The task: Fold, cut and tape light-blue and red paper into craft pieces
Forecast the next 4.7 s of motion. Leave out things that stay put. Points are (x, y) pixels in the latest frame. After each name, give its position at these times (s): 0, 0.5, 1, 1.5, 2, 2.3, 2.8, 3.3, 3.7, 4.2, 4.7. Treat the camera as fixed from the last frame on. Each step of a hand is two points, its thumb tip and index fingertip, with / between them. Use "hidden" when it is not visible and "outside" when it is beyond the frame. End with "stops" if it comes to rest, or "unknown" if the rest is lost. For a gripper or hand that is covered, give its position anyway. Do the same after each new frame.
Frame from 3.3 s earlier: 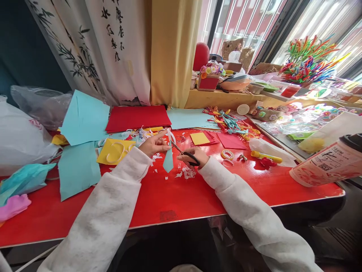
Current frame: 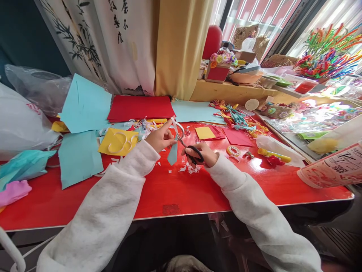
black-handled scissors: (188, 149) (189, 148) (194, 148) (200, 141) (189, 150) (190, 150) (191, 154) (194, 155) (196, 154) (202, 136) (208, 136)
folded light-blue paper piece: (173, 153) (172, 157) (171, 155) (170, 152) (173, 157) (174, 160) (169, 164) (162, 163) (162, 157) (175, 149) (186, 141)
thin white tape roll: (176, 131) (179, 133) (173, 131) (169, 129) (178, 131) (179, 132) (179, 136) (177, 139) (170, 137) (173, 133) hidden
left hand: (178, 142)/(175, 117) (179, 146)/(178, 120) (177, 143)/(174, 118) (174, 140)/(169, 114) (179, 145)/(178, 118) (180, 148)/(180, 120) (178, 153)/(181, 126) (173, 154)/(180, 130) (169, 145)/(172, 119) (181, 141)/(181, 130) (190, 144)/(188, 141)
right hand: (185, 150)/(186, 158) (186, 150)/(186, 156) (192, 150)/(189, 154) (199, 143)/(192, 145) (187, 152)/(189, 159) (188, 152)/(189, 158) (191, 158)/(189, 162) (191, 159)/(192, 163) (202, 166)/(189, 155) (195, 140)/(195, 135) (197, 143)/(200, 131)

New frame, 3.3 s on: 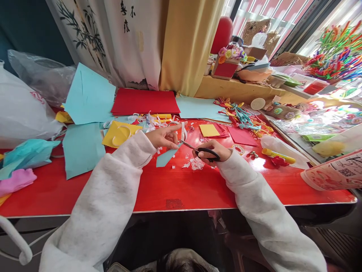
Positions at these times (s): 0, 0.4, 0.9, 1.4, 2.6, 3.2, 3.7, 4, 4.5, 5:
black-handled scissors: (199, 151) (202, 150) (211, 132) (219, 131) (227, 128) (206, 139) (215, 138) (211, 135) (207, 134) (204, 137)
folded light-blue paper piece: (166, 158) (166, 152) (180, 145) (191, 137) (200, 138) (192, 153) (200, 155) (197, 152) (181, 160) (181, 160)
thin white tape roll: (183, 134) (176, 132) (179, 128) hidden hidden hidden hidden hidden (177, 128) (179, 126)
left hand: (179, 149)/(186, 125) (175, 140)/(179, 113) (187, 137)/(187, 125) (196, 140)/(194, 137) (199, 140)/(202, 127) (192, 133)/(190, 137) (194, 132)/(192, 135) (190, 131)/(187, 132) (181, 129)/(182, 127) (186, 137)/(188, 136)
right hand: (197, 155)/(197, 159) (207, 162)/(193, 151) (202, 135)/(201, 131) (204, 139)/(207, 127) (209, 132)/(212, 124) (193, 149)/(195, 136) (199, 149)/(196, 135) (197, 145)/(196, 134) (205, 141)/(206, 125) (204, 145)/(202, 127)

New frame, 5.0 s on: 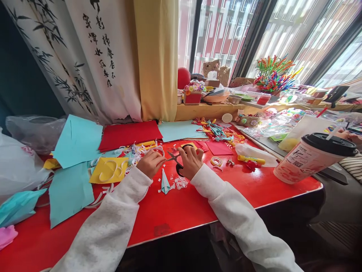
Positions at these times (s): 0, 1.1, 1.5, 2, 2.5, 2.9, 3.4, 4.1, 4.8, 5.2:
black-handled scissors: (178, 159) (188, 152) (181, 164) (180, 162) stops
thin white tape roll: (158, 153) (156, 154) (156, 152) (167, 146) (182, 163) (180, 180) (188, 179) (188, 180) (187, 178) (191, 180)
left hand: (165, 161)/(167, 160) (152, 160)/(153, 158) (156, 156)/(155, 157) (157, 150)/(157, 150) (168, 156)/(173, 150) (169, 154)/(169, 152) (159, 147)/(165, 146) (167, 155)/(165, 159) (153, 150)/(155, 145) (166, 162)/(170, 158)
right hand: (183, 165)/(178, 150) (187, 157)/(190, 147) (184, 170)/(183, 158) (180, 153)/(177, 148) (185, 151)/(182, 150) (173, 165)/(178, 171) (178, 166)/(186, 173) stops

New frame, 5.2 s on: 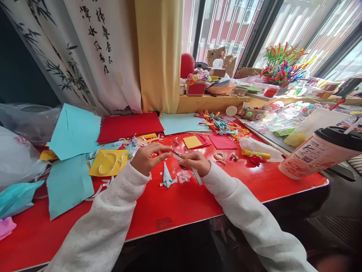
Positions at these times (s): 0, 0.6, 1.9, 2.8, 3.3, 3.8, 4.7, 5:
thin white tape roll: (195, 174) (197, 176) (187, 165) (194, 177) (194, 156) (207, 175) stops
left hand: (169, 155)/(173, 151) (155, 148)/(161, 142) (164, 184)/(163, 179) (196, 179)/(192, 155) (199, 169)/(205, 151) (190, 159)/(213, 163) (189, 161)/(218, 170) (187, 161)/(219, 171)
right hand: (179, 161)/(192, 168) (178, 166)/(192, 170) (187, 156)/(186, 168) (204, 181)/(195, 174) (235, 165)/(236, 156) (220, 177)/(219, 164) (225, 176)/(221, 169) (222, 179)/(220, 169)

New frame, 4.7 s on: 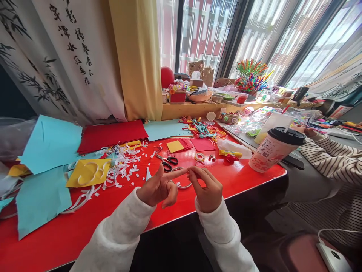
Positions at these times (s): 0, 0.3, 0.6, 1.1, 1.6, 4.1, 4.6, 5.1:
folded light-blue paper piece: (148, 175) (148, 175) (148, 175) (148, 175) (148, 175) (146, 169) (147, 165) (150, 167)
thin white tape roll: (183, 178) (182, 178) (182, 177) (183, 178) (175, 173) stops
left hand: (162, 163)/(189, 169) (161, 163)/(190, 170) (163, 164)/(190, 171) (163, 163)/(190, 171) (135, 159)/(149, 165) (150, 166)/(147, 162) (151, 162)/(147, 157) (155, 166)/(148, 165)
right hand: (194, 174)/(190, 168) (191, 176)/(189, 168) (193, 177)/(188, 170) (198, 174)/(194, 169) (207, 212)/(204, 195) (210, 211)/(209, 218) (232, 208)/(231, 208) (250, 200)/(255, 196)

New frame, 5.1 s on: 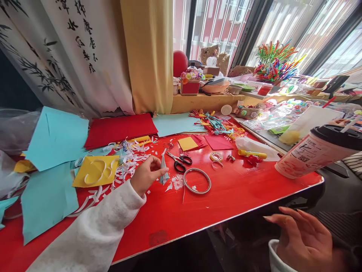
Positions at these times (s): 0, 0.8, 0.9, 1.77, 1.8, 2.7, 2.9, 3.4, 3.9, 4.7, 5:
folded light-blue paper piece: (163, 170) (170, 174) (171, 177) (169, 205) (170, 205) (175, 177) stops
left hand: (169, 169)/(161, 167) (157, 158)/(155, 152) (156, 159)/(155, 156) (157, 201)/(155, 196) (158, 201)/(155, 196) (148, 158)/(151, 158) (158, 169)/(161, 168) (155, 171)/(160, 165) (152, 171)/(158, 165) (144, 164)/(149, 155) (141, 163)/(145, 163)
right hand: (293, 221)/(299, 215) (173, 172)/(169, 171) (173, 172)/(171, 172) (163, 198)/(162, 190) (162, 200)/(162, 190) (168, 177)/(168, 188) (167, 178)/(167, 189) (168, 172)/(166, 184) (167, 175)/(164, 186) (168, 173)/(164, 184) (168, 171)/(165, 183)

